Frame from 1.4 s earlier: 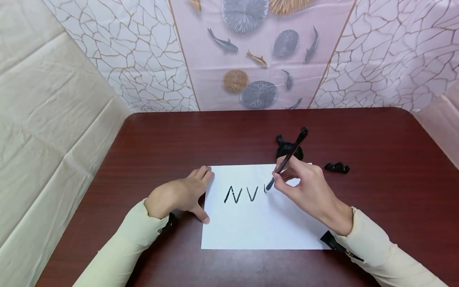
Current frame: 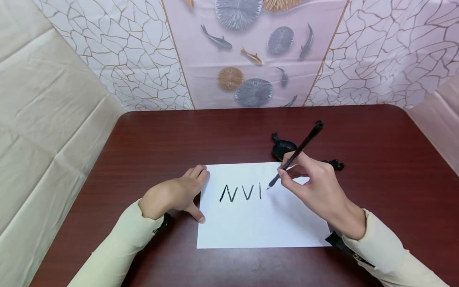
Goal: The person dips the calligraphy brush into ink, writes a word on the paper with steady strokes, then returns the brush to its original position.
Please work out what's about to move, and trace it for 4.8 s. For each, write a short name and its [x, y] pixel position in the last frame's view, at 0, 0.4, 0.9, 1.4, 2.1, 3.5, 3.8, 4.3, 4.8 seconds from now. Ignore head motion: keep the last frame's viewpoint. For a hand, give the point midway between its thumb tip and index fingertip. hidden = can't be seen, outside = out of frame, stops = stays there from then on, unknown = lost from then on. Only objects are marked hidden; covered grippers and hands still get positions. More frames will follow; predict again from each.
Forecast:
right hand: [286, 167] [288, 166] [289, 165] [289, 165] [285, 173] [292, 164] [291, 164] [292, 164] [296, 163]

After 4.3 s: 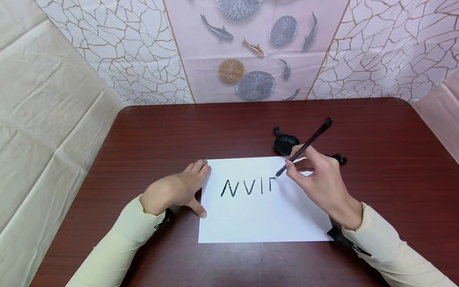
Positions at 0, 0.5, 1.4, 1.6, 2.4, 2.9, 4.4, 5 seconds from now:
black calligraphy brush: [303, 148] [305, 147] [293, 156] [291, 160] [322, 140] [307, 147] [299, 153] [318, 144]
right hand: [295, 159] [299, 158] [289, 169] [287, 171] [302, 154] [290, 164] [287, 167] [300, 156]

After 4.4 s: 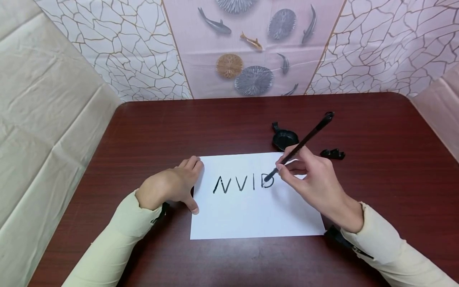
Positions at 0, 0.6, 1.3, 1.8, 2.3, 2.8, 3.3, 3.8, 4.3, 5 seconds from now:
black calligraphy brush: [298, 148] [316, 139] [328, 146] [327, 149] [322, 158] [332, 155] [344, 149] [347, 146] [348, 145] [341, 157]
right hand: [285, 163] [298, 151] [308, 156] [308, 159] [306, 170] [312, 166] [323, 160] [326, 159] [325, 156] [320, 168]

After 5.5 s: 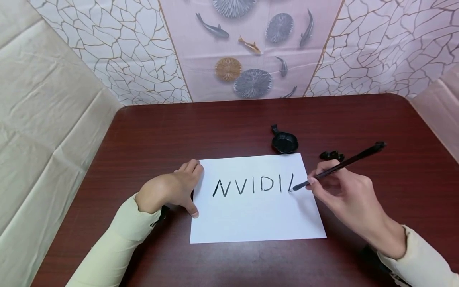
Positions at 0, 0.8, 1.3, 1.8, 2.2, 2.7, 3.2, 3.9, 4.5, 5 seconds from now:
black calligraphy brush: [338, 167] [348, 154] [354, 165] [359, 170] [375, 165] [369, 154] [363, 157] [359, 157] [360, 156] [373, 156]
right hand: [317, 176] [324, 162] [329, 173] [335, 180] [343, 173] [337, 165] [334, 167] [332, 167] [333, 165] [343, 163]

